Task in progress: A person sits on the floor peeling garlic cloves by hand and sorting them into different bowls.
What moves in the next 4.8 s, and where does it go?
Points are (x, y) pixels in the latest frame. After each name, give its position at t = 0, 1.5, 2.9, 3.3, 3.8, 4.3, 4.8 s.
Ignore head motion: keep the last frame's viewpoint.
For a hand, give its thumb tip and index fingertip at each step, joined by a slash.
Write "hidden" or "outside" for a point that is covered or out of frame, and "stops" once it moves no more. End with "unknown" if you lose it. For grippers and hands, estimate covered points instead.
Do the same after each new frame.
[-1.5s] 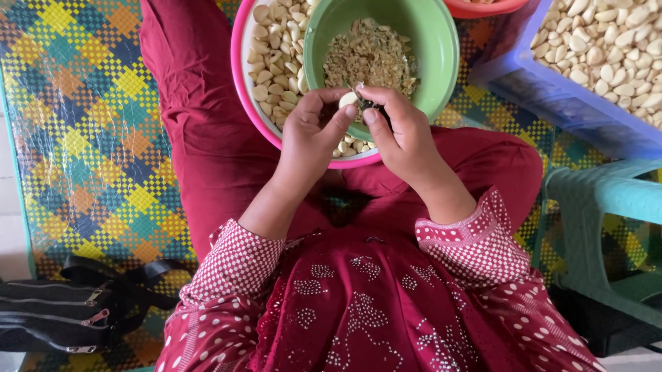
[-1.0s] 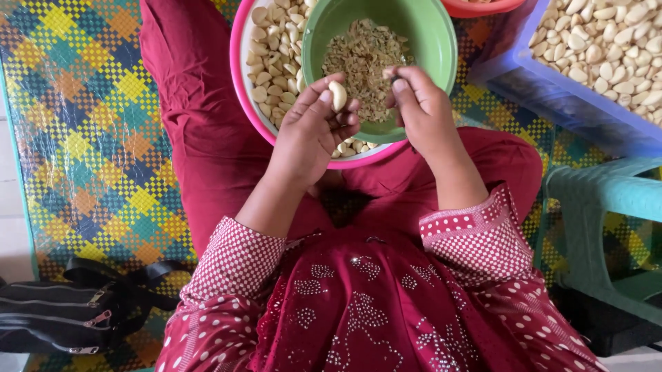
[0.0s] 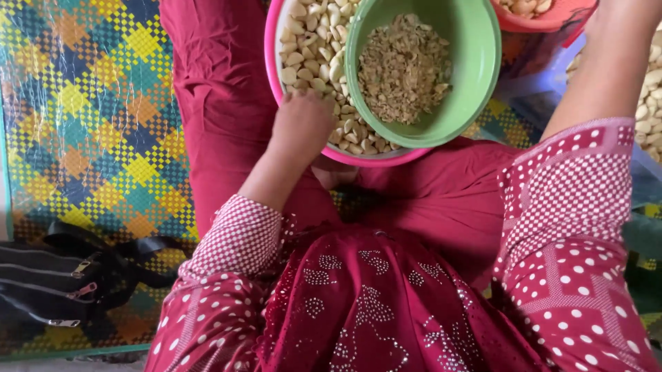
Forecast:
small knife with black wrapped handle: hidden (412, 118) (421, 114) (428, 111) (444, 92) (428, 113) (425, 111)
garlic clove: hidden (390, 86) (400, 86) (407, 91) (396, 84) (400, 90) (406, 95)
left hand: (325, 115)/(324, 115) (385, 94)/(392, 74) (403, 100)/(398, 69) (408, 106)/(403, 75) (393, 97)/(397, 65) (401, 102)/(400, 75) (409, 105)/(408, 78)
right hand: outside (409, 125)/(408, 83) (424, 118)/(416, 87) (426, 117)/(423, 93) (446, 97)/(436, 81) (425, 117)/(424, 81) (423, 117)/(421, 86)

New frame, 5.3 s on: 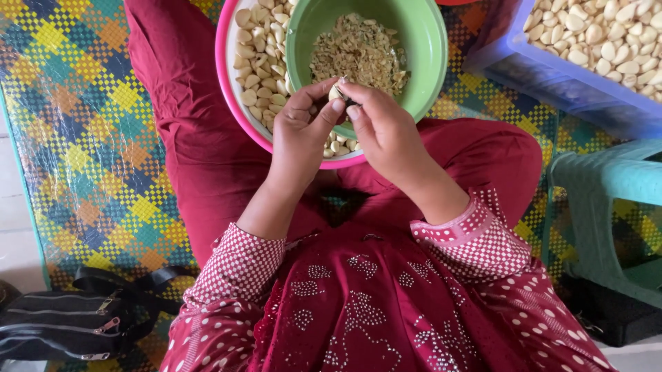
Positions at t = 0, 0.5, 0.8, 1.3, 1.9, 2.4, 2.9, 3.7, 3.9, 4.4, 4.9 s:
small knife with black wrapped handle: (352, 104) (388, 77) (371, 103) (386, 94) (389, 112) (377, 95) (374, 95) (397, 66) (387, 76) (406, 62) (401, 70)
garlic clove: (336, 94) (332, 82) (346, 83) (346, 83) (340, 75) (344, 76) (354, 88) (365, 56) outside hidden hidden
left hand: (342, 101)/(336, 79) (326, 93)/(327, 67) (345, 93)/(344, 65) (345, 93)/(339, 58) (341, 86)/(333, 53) (343, 84)/(340, 73) (356, 95)/(352, 83) (367, 65)/(364, 49) outside (370, 170)/(385, 157) (361, 166)/(360, 154)
right hand: (354, 107)/(340, 84) (384, 82)/(386, 64) (371, 101)/(362, 68) (381, 89)/(369, 67) (384, 96)/(371, 80) (377, 97)/(374, 62) (374, 98)/(368, 81) (396, 75)/(389, 53) (388, 81)/(383, 63) (402, 72)/(399, 44) (399, 76)/(395, 52)

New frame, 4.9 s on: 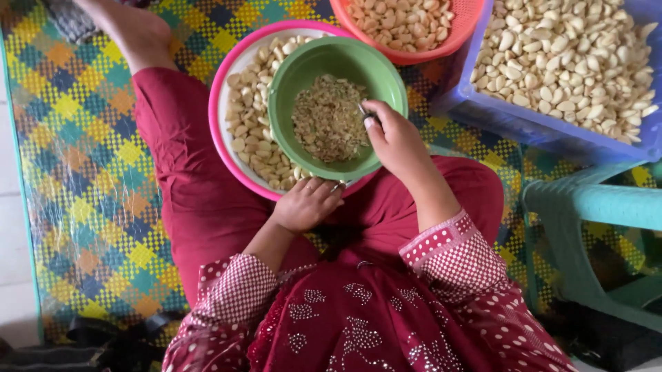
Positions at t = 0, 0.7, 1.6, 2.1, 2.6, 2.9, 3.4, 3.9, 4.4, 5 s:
small knife with black wrapped handle: (368, 116) (355, 108) (361, 127) (321, 138) (319, 137) (322, 136) (349, 112) (329, 130) (329, 126) (347, 113)
garlic clove: hidden hidden (255, 115) (305, 126) (306, 127) (309, 132) (300, 120) (310, 118) stops
left hand: (342, 199)/(341, 189) (282, 165)/(280, 166) (257, 128)/(250, 107) (309, 135)/(304, 117) (310, 134)/(303, 119) (314, 139)/(307, 124) (295, 126)/(296, 107) (307, 124)/(302, 113) (312, 126)/(305, 115) (302, 122)/(309, 112)
right hand: (367, 121)/(362, 101) (358, 112)/(348, 100) (356, 111)/(344, 100) (320, 145)/(308, 118) (320, 143)/(310, 121) (322, 141)/(316, 126) (350, 116)/(343, 106) (328, 134)/(320, 109) (330, 130)/(322, 113) (347, 116)/(340, 106)

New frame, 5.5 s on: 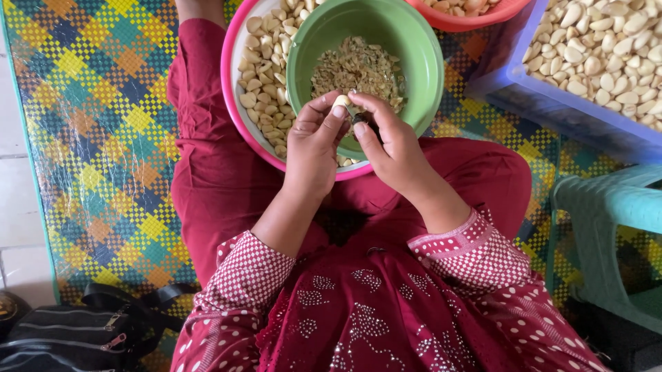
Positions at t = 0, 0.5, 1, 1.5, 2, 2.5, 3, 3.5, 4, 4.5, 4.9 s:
small knife with black wrapped handle: (361, 119) (368, 126) (377, 108) (377, 106) (385, 133) (385, 127) (394, 125) (384, 133) (356, 129) (358, 124) (372, 109)
garlic clove: (341, 102) (346, 108) (371, 28) hidden hidden hidden hidden hidden hidden hidden hidden
garlic clove: hidden hidden hidden hidden hidden hidden (309, 102) (330, 109) (343, 113) (348, 120) (338, 108)
left hand: (340, 111)/(337, 96) (341, 113)/(341, 101) (374, 34)/(370, 45) (271, 79)/(270, 64) (287, 121)/(288, 116) (281, 115)/(276, 108) (298, 107)/(299, 90) (324, 117)/(327, 94) (336, 120)/(336, 104) (345, 126)/(342, 114) (330, 115)/(334, 98)
right hand: (359, 123)/(351, 95) (365, 113)/(355, 102) (380, 113)/(373, 92) (375, 114)/(376, 87) (377, 109)/(363, 93) (384, 105)/(363, 95) (396, 107)/(368, 100) (383, 119)/(364, 103) (355, 134)/(346, 101) (358, 127)/(351, 111) (373, 111)/(364, 97)

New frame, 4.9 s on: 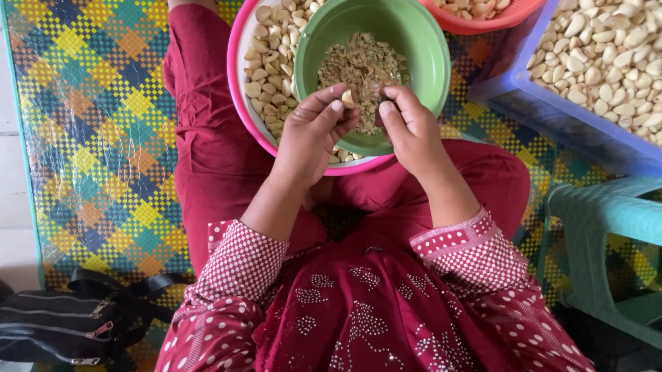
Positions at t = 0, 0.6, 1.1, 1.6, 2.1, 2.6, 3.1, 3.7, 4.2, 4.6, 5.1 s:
small knife with black wrapped handle: (383, 101) (365, 113) (380, 103) (369, 119) (372, 113) (375, 113) (369, 113) (384, 101) (369, 120) (371, 116) (394, 92)
left hand: (340, 105)/(345, 88) (345, 101)/(346, 90) (347, 103)/(350, 90) (346, 102)/(350, 86) (354, 107)/(359, 93) (349, 111)/(347, 88) (355, 113)/(352, 94) (340, 106)/(345, 90) (343, 106)/(346, 91) (346, 107)/(350, 93) (351, 104)/(354, 91)
right hand: (384, 103)/(376, 89) (364, 118)/(357, 89) (378, 109)/(370, 94) (368, 124)/(359, 92) (370, 119)/(363, 98) (373, 117)/(365, 93) (368, 120)/(359, 98) (383, 104)/(381, 83) (369, 125)/(357, 96) (369, 123)/(358, 97) (392, 96)/(385, 75)

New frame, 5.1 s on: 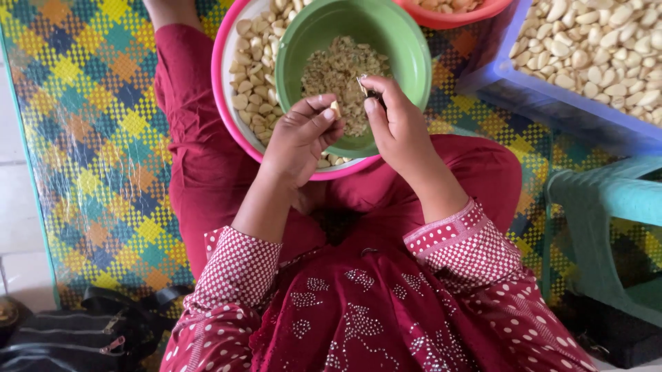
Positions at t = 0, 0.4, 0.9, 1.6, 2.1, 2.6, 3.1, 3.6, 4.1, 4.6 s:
small knife with black wrapped handle: (371, 97) (375, 100) (365, 105) (355, 116) (357, 116) (359, 122) (350, 128) (356, 120) (354, 123) (367, 118)
garlic clove: hidden hidden hidden hidden hidden (324, 109) (330, 115) (338, 120) (334, 112) (330, 110)
left hand: (333, 111)/(335, 98) outside (251, 113)/(250, 92) (266, 122)/(261, 115) (258, 116)/(258, 104) (329, 120)/(316, 87) (333, 125)/(326, 101) (339, 130)/(334, 108) (330, 119)/(329, 99) (324, 117)/(328, 97)
right hand: (370, 101)/(361, 81) (376, 107)/(371, 85) (363, 113)/(362, 94) (352, 124)/(344, 104) (354, 123)/(346, 104) (354, 125)/(343, 98) (349, 133)/(339, 104) (355, 127)/(345, 112) (354, 128)/(342, 100) (369, 112)/(356, 94)

